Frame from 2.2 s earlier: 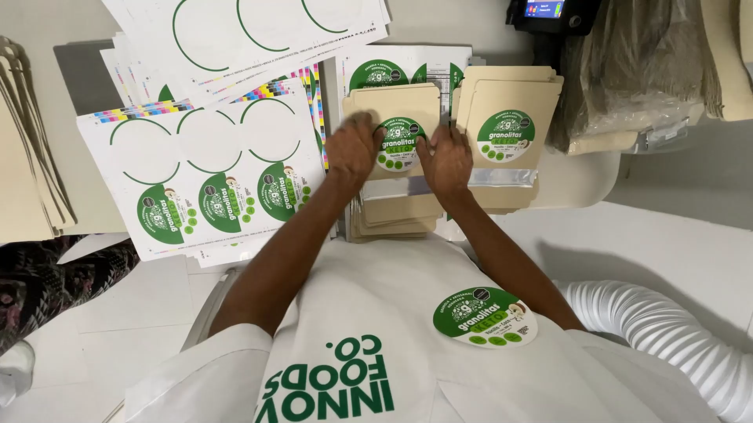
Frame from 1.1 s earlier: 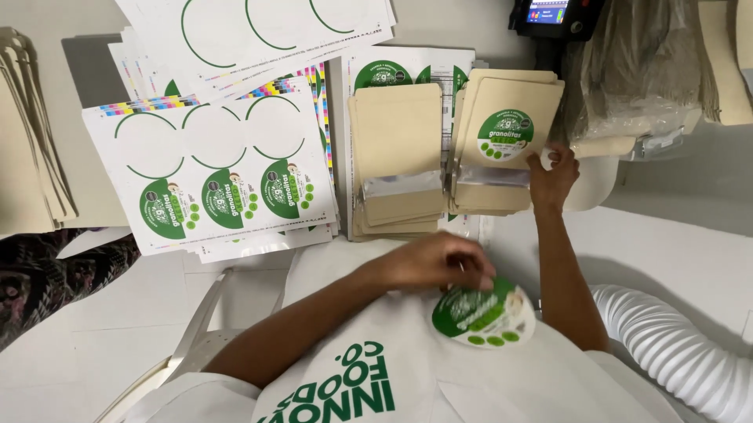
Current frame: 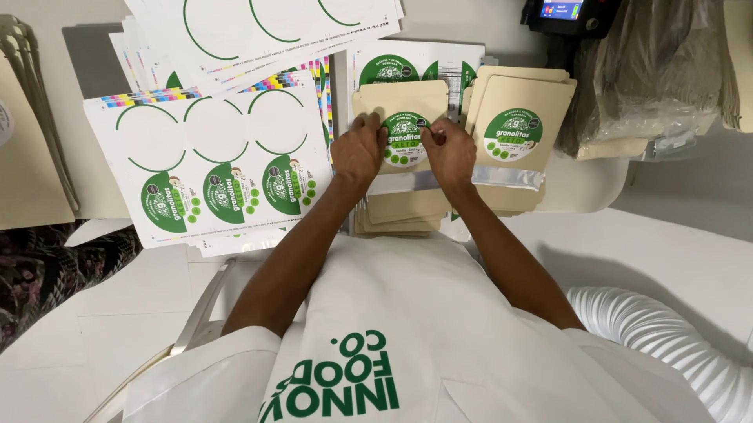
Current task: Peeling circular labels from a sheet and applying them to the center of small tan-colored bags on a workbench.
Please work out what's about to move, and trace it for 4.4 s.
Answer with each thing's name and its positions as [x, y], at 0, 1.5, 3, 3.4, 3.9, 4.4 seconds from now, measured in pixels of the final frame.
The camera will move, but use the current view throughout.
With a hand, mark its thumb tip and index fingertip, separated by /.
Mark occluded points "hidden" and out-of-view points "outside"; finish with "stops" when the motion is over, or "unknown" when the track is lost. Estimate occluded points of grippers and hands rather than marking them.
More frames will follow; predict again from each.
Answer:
round green and white label: [404, 140] [530, 127] stops
round green and white label: [231, 193] [231, 193] [346, 170] [299, 150] [367, 287] [367, 287]
round green and white label: [171, 202] [171, 202] [171, 202] [171, 202] [316, 176] [276, 131]
white label sheet: [209, 161] [213, 170] [328, 152] [336, 133] [338, 125] [339, 57]
left hand: [383, 130]/[377, 133] [318, 218]/[320, 216] [352, 196]/[353, 188] [239, 170]/[243, 168] [342, 204]/[326, 186] [255, 156]/[258, 155]
right hand: [423, 132]/[431, 134] [477, 162]/[476, 161] [370, 188]/[368, 172] [398, 179]/[395, 161] [368, 185]/[362, 171] [342, 153]/[335, 134]

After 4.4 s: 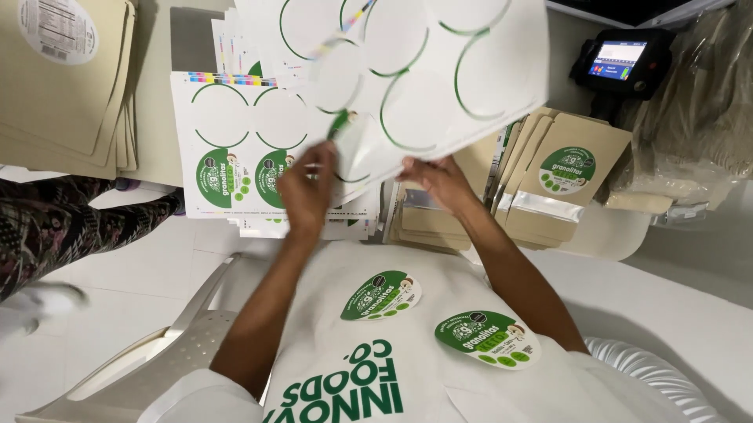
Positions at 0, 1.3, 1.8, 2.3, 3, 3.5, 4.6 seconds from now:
tan paper pouch: [453, 182] [453, 182] [453, 182] [472, 180] [569, 176] [569, 176] hidden
tan paper pouch: hidden hidden hidden [480, 155] [480, 155] [480, 155] [533, 175]
round green and white label: [381, 296] [381, 296] [381, 296] [381, 296] [436, 199] [456, 163] [529, 169]
round green and white label: [344, 132] [455, 168] [447, 163] [468, 173] [569, 168] [569, 168] hidden
white label sheet: [421, 76] [359, 24] stops
left hand: [329, 148]/[329, 149] [443, 161]/[429, 165] [424, 135]/[423, 105] [446, 147]/[440, 126] [465, 179]/[468, 153] [448, 150]/[436, 155] [505, 255]/[497, 252]
right hand: [405, 160]/[399, 143] [474, 163]/[475, 168] [447, 170]/[447, 149] [495, 187]/[498, 194] [460, 193]/[464, 186] [476, 165]/[480, 169] [554, 199]/[565, 192]

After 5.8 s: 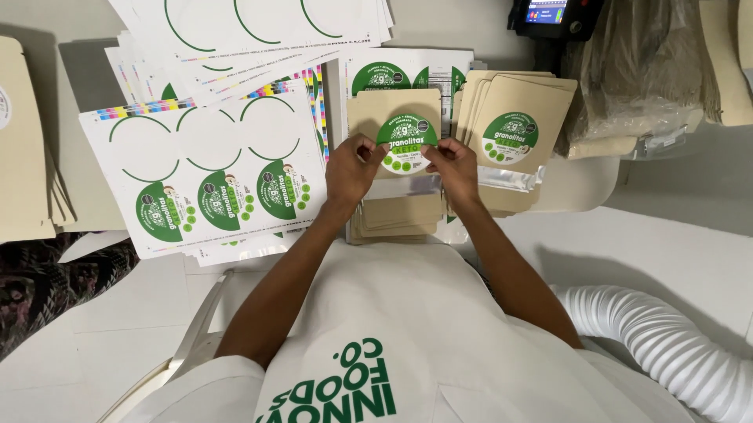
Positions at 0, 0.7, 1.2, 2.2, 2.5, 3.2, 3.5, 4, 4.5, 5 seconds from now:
tan paper pouch: [398, 157] [398, 157] [412, 170] [510, 141] stops
round green and white label: [406, 145] [399, 146] [410, 159] [510, 132] stops
round green and white label: [284, 189] [284, 189] [284, 189] [293, 192] [292, 198] [274, 168] [470, 371] [469, 339] stops
round green and white label: [225, 200] [225, 200] [225, 200] [225, 200] [225, 200] [225, 200] [225, 200] [326, 181] [364, 294] [358, 278]
round green and white label: [166, 211] [166, 211] [166, 211] [166, 211] [166, 211] [166, 211] [166, 211] [166, 211] [166, 211] [300, 174]
white label sheet: [204, 168] [204, 168] [204, 168] [229, 182] [231, 185] [257, 166] [302, 155] [315, 157] [335, 128] [307, 102]
left hand: [386, 147]/[377, 153] [363, 121]/[360, 92] [367, 144]/[362, 128] [319, 218]/[312, 203] [302, 217]/[303, 209] [230, 180]/[235, 178] outside/[449, 406] [326, 196]/[331, 189] [315, 351]/[338, 334] [309, 200]/[314, 193]
right hand: [421, 148]/[427, 149] [407, 140]/[412, 121] [439, 174]/[450, 169] [315, 213]/[310, 200] [307, 216]/[304, 206] [355, 189]/[358, 182] [366, 189]/[364, 182] [352, 197]/[350, 189] [373, 190]/[371, 178] [328, 193]/[322, 170]

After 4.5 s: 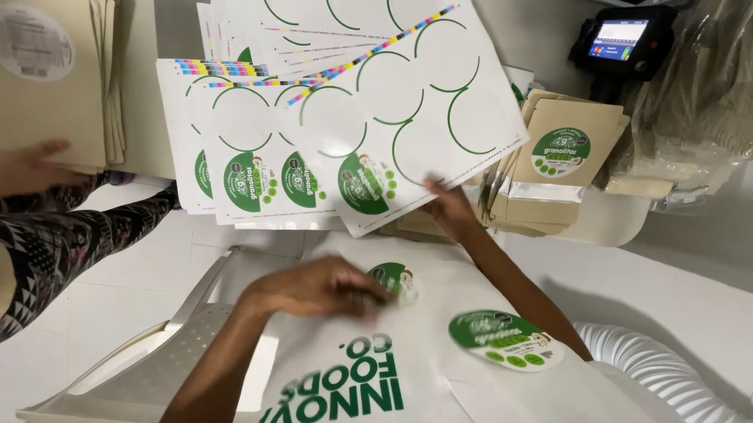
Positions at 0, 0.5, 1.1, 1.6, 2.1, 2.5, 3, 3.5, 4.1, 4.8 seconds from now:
tan paper pouch: [460, 163] [460, 163] [460, 163] [460, 163] [460, 163] [460, 163] [518, 153] [589, 157] [583, 158] [583, 158]
round green and white label: [392, 284] [376, 273] [376, 273] [376, 273] [376, 273] [376, 273] [376, 273] [387, 251] [458, 165] [457, 149]
round green and white label: [366, 183] [376, 150] [229, 101] [413, 167] [458, 155] [453, 155] [467, 162] [579, 153] [586, 149] [586, 149]
white label sheet: [402, 118] [396, 84] [373, 13] [360, 6] stops
left hand: [374, 315]/[394, 304] [378, 176]/[380, 172] [218, 129]/[225, 117] [404, 193]/[370, 138] [440, 148]/[429, 152] [426, 130]/[430, 96] [447, 127]/[447, 114] [411, 222]/[410, 211] [445, 155]/[432, 157] [431, 132]/[422, 107]
right hand: [427, 184]/[423, 173] [393, 175]/[388, 153] [370, 52]/[377, 58] [431, 160]/[432, 167] [477, 153]/[478, 158] [470, 153]/[478, 139] [478, 191]/[508, 169] [586, 168]/[625, 164] [478, 160]/[478, 161] [473, 152]/[489, 140]

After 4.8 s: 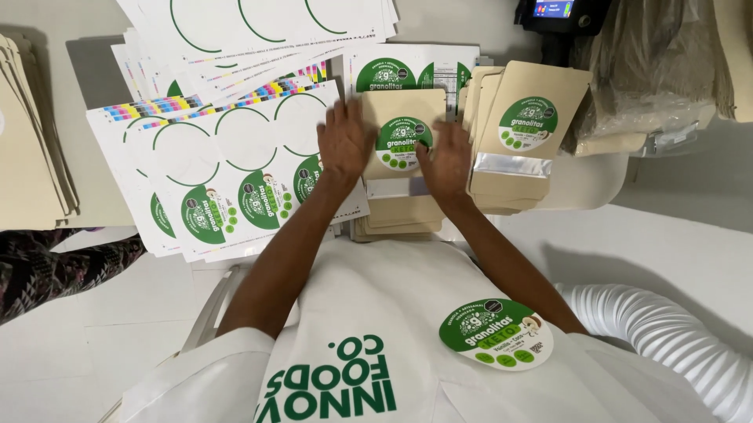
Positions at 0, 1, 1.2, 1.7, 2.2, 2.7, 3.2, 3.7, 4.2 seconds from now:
tan paper pouch: [404, 154] [521, 136] [521, 139] [523, 137] [523, 137] [523, 137] [523, 137] hidden hidden
tan paper pouch: hidden [402, 159] [402, 159] [402, 159] [402, 159] [402, 159] [430, 151] [514, 128] [514, 128]
round green and white label: [497, 334] [497, 334] [491, 344] [414, 179] [410, 144] [405, 144] [431, 141] [516, 116] [516, 116]
round green and white label: [402, 143] [520, 131] [520, 133] [521, 132] [521, 132] [521, 132] [521, 132] hidden hidden
round green and white label: [309, 182] [309, 182] [309, 182] [309, 182] [309, 182] [309, 182] [309, 182] [309, 182] [331, 185]
white label sheet: [252, 168] [252, 168] [252, 168] [252, 168] [252, 168] [252, 168] [252, 168] [259, 175] [282, 180]
left hand: [373, 130]/[358, 107] [480, 309]/[482, 298] [495, 339]/[492, 328] [418, 160]/[412, 132] [391, 147]/[381, 149] [369, 119]/[369, 96] [364, 145]/[359, 117] [340, 212]/[344, 204] [325, 211]/[329, 204]
right hand: [419, 143]/[433, 129] [547, 136]/[569, 134] [544, 134]/[566, 127] [431, 174]/[435, 173] [425, 144]/[432, 147] [389, 166]/[381, 138] [467, 162]/[469, 158] [419, 170]/[404, 180] [349, 214]/[341, 205]

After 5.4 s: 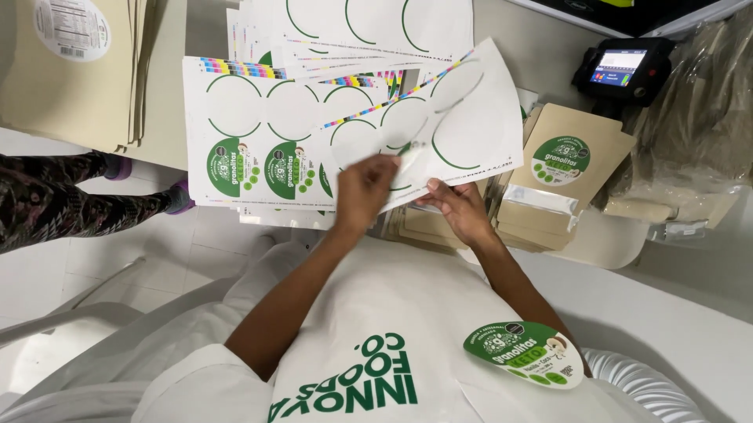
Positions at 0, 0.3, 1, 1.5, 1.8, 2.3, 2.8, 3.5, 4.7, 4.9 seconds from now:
tan paper pouch: [453, 174] [453, 174] [453, 174] [453, 174] [453, 174] [453, 174] [453, 174] [475, 181] [565, 178] [565, 178]
round green and white label: [402, 159] [354, 147] [380, 288] [380, 288] [380, 288] [380, 288] [380, 288] [380, 288] [452, 166] [453, 164]
round green and white label: [326, 179] [326, 179] [380, 137] [316, 92] [395, 160] [462, 167] [456, 168] [479, 173] [567, 169] [567, 169]
white label sheet: [418, 135] [430, 103] [435, 82] [380, 3] [378, 12] stops
left hand: [394, 161]/[397, 161] [331, 161]/[334, 162] [366, 156]/[370, 150] [289, 123]/[284, 99] [387, 188]/[382, 132] [446, 154]/[436, 159] [439, 142]/[435, 132] [452, 159]/[454, 115] [445, 154]/[436, 156] [446, 152]/[438, 153]
right hand: [431, 183]/[426, 173] [477, 177]/[471, 161] [406, 165]/[407, 148] [385, 70]/[384, 87] [426, 148]/[428, 153] [481, 163]/[484, 165] [482, 160]/[491, 163] [512, 199]/[514, 193] [485, 167]/[485, 171] [484, 167]/[484, 169]

